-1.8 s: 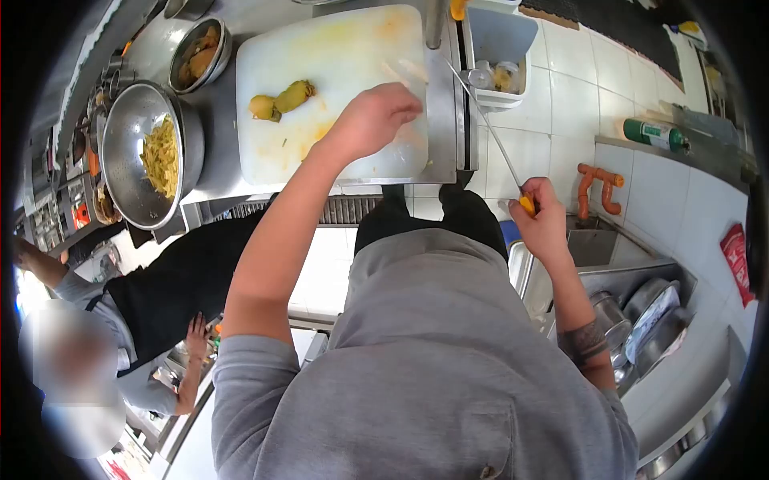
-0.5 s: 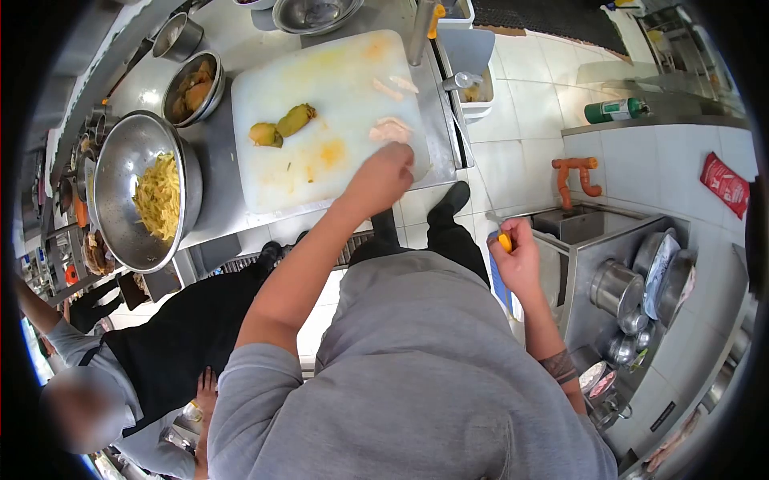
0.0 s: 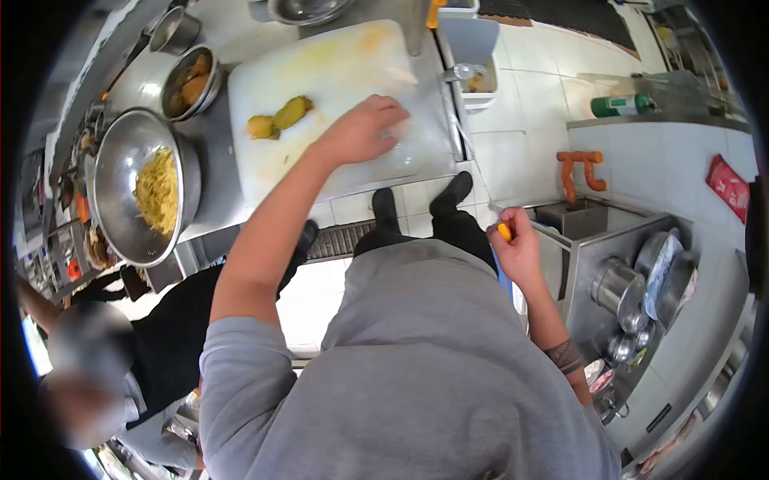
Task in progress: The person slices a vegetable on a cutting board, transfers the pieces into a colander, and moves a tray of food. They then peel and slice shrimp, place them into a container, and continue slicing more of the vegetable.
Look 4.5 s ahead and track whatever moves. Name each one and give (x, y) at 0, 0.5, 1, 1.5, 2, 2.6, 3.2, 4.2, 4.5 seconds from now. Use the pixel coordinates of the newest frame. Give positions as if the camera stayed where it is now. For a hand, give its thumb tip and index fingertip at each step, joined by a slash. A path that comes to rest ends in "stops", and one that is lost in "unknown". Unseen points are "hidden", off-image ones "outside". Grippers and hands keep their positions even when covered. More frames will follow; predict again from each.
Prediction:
chef's knife with orange handle: (487, 192) (445, 173) (431, 161) (418, 152) (420, 174) (402, 153) (387, 157) (393, 160) (408, 164)
clump of pale raw meat: (398, 127) (394, 129) (401, 130) (396, 129) (387, 131) (386, 132) (378, 133) (374, 132) (390, 132)
left hand: (397, 138)/(406, 116) (389, 139)/(383, 115) (392, 134)/(395, 118) (385, 138)/(387, 120) (379, 140)/(382, 124) (374, 142)/(375, 127) (364, 148)/(365, 128) (385, 148)/(352, 108) (413, 141)/(355, 80)
right hand: (495, 227)/(504, 219) (462, 211)/(472, 209) (453, 199)/(457, 194) (439, 186)/(443, 178) (440, 208)/(445, 201) (420, 180)/(424, 172) (402, 182)/(407, 175) (415, 191)/(427, 172) (428, 195)/(436, 169)

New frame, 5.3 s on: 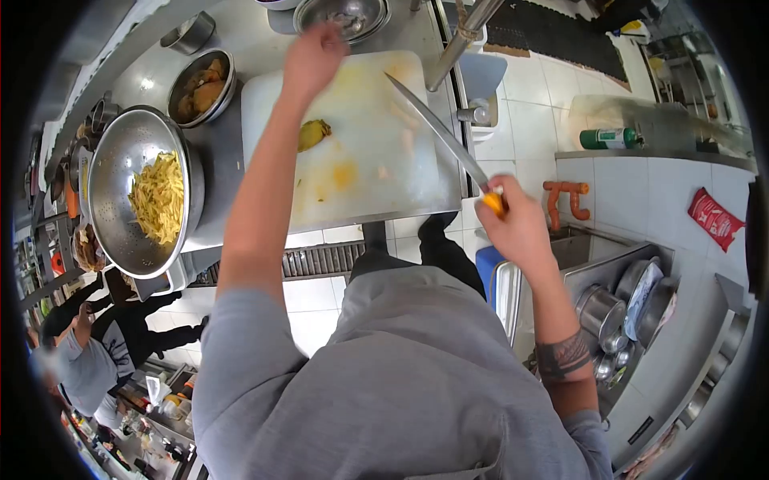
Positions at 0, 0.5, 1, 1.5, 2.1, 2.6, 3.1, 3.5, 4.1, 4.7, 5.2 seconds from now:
chef's knife with orange handle: (463, 156) (454, 195) (423, 116) (472, 200) (466, 210) (449, 190) (433, 186) (426, 183) (422, 178) (461, 146) (459, 170)
pale raw meat strips: (406, 115) (406, 115) (413, 113) (419, 111) (411, 135) (408, 142) (406, 142) (405, 140) (398, 149) (403, 139) (397, 145)
left hand: (349, 41)/(335, 28) (404, 163)/(394, 132) (359, 24)/(357, 8) (401, 104)/(423, 91) (415, 137)/(407, 126) (403, 146)/(408, 134) (400, 146)/(402, 131) (397, 147)/(399, 134) (386, 151)/(389, 139) (350, 107)/(349, 86) (380, 143)/(384, 125)
right hand: (485, 199)/(496, 182) (470, 222)/(472, 216) (428, 124)/(430, 137) (483, 233)/(481, 241) (475, 241)/(473, 239) (466, 223)/(469, 222) (444, 216)/(448, 212) (438, 210)/(440, 205) (431, 212)/(433, 206) (474, 174)/(483, 173) (472, 192)/(480, 197)

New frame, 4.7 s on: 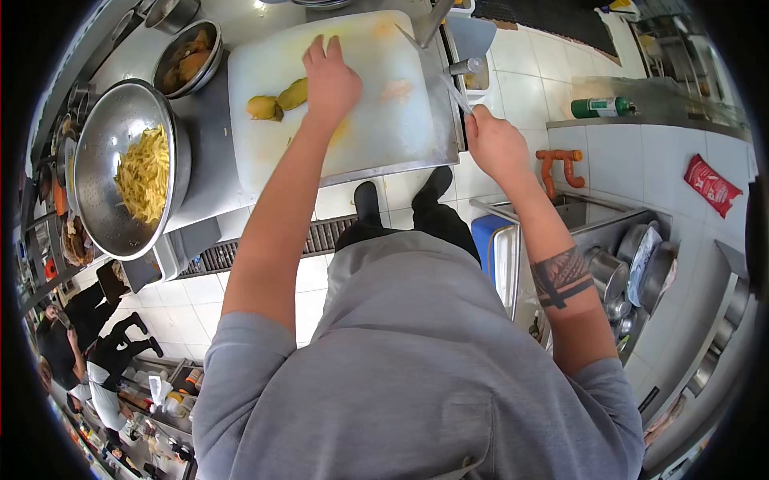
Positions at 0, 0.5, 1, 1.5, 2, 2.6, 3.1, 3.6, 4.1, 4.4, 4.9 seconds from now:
chef's knife with orange handle: (455, 96) (454, 121) (409, 153) (396, 52) (390, 95) stops
pale raw meat strips: (395, 90) (390, 95) (400, 89) outside hidden hidden hidden hidden hidden hidden hidden
left hand: (340, 61)/(339, 40) (372, 94)/(375, 77) (395, 84)/(387, 59) outside outside (385, 20)/(384, 5) (590, 162)/(600, 147) (608, 212)/(609, 200) (601, 213)/(603, 202) (595, 209)/(597, 201) (624, 214)/(622, 205)
right hand: (471, 120)/(480, 121) (470, 139)/(478, 145) (402, 162)/(404, 176) (398, 56)/(403, 76) (419, 141)/(420, 123) (694, 290)/(699, 285) (747, 296)/(744, 302) (738, 289)/(738, 287) unknown

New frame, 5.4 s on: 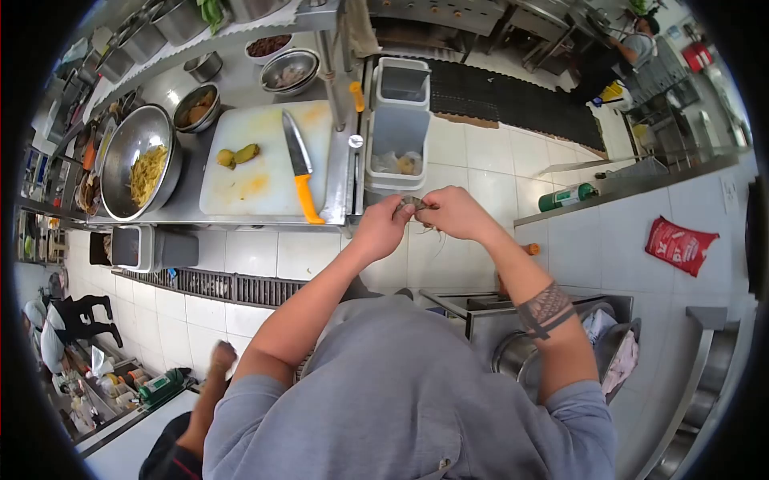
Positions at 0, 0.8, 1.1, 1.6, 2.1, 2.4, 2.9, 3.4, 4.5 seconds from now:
raw shrimp: (411, 206) (365, 106) (396, 100) (410, 101) (404, 89) (408, 96) (441, 87) (435, 94) (403, 95)
left hand: (417, 205)/(412, 207) (349, 99)/(361, 111) (387, 94)/(396, 107) (408, 98)/(398, 102) (394, 85)/(400, 99) (399, 85)/(406, 102) (434, 84)/(422, 78) (427, 89)/(422, 87) (397, 90)/(388, 100)
right hand: (421, 211)/(430, 216) (374, 105)/(365, 100) (392, 102)/(385, 98) (407, 91)/(403, 96) (397, 106)/(399, 109) (410, 88)/(406, 100) (447, 77)/(442, 86) (439, 85)/(431, 91) (406, 94)/(414, 96)

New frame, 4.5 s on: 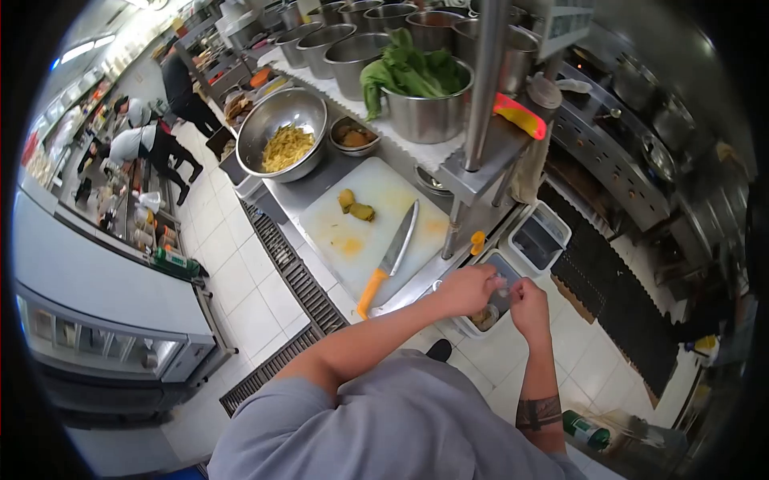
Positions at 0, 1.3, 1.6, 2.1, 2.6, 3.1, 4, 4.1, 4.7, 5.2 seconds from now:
chef's knife with orange handle: (389, 260) (389, 260) (390, 262) (398, 274) (400, 290) (380, 313) (361, 299) (361, 295) (351, 306) (341, 298)
raw shrimp: (502, 286) (316, 260) (295, 268) (312, 257) (360, 253) (362, 256) (367, 262) (366, 263) (363, 268) (359, 267)
left hand: (499, 282)/(487, 282) (309, 261)/(323, 255) (290, 264)/(302, 263) (307, 257)/(317, 250) (353, 266)/(363, 257) (357, 264)/(369, 261) (364, 260)/(374, 261) (364, 262)/(374, 261) (359, 265)/(370, 267) (360, 265)/(370, 259)
right hand: (507, 284)/(514, 289) (454, 292)/(454, 289) (375, 288)/(395, 276) (384, 289)/(404, 272) (393, 302)/(414, 282) (371, 322)/(394, 305) (352, 306)/(375, 297) (353, 302)/(377, 293) (341, 317)/(363, 306) (332, 305)/(355, 297)

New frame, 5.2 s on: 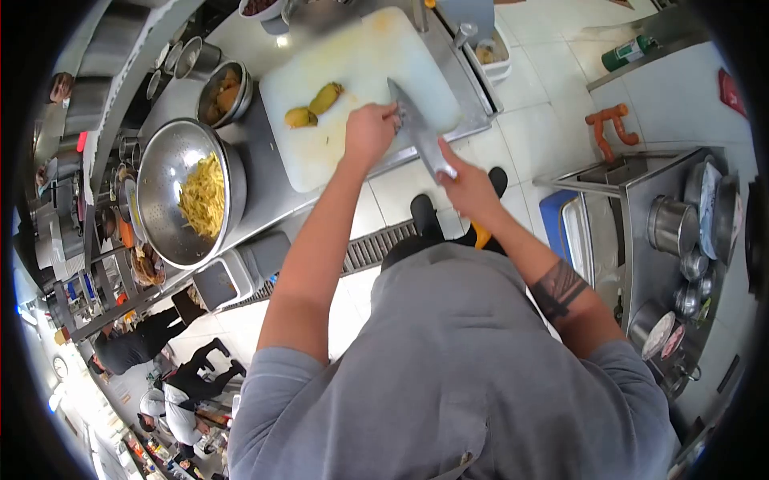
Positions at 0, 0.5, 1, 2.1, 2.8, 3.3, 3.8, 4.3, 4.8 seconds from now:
chef's knife with orange handle: (433, 156) (413, 109) (434, 93) (414, 97) (417, 91) (415, 98) (426, 113) (414, 119) (408, 115)
raw shrimp: (398, 119) (399, 98) (399, 99) (401, 96) (402, 101) (405, 110) (410, 103) (407, 105) (404, 106)
left hand: (397, 116)/(392, 103) (398, 95)/(388, 87) (390, 99)/(385, 98) (404, 107)/(404, 101) (407, 111)/(403, 107) (398, 109)/(397, 103) (405, 101)/(404, 89) (399, 103)/(401, 90) (391, 106)/(389, 97)
right hand: (440, 171)/(440, 136) (440, 145)/(438, 109) (463, 121)/(462, 91) (454, 109)/(460, 103) (454, 109)/(462, 105) (458, 125)/(463, 118) (476, 146)/(477, 140) (455, 149)/(459, 141) (461, 138)/(464, 133)

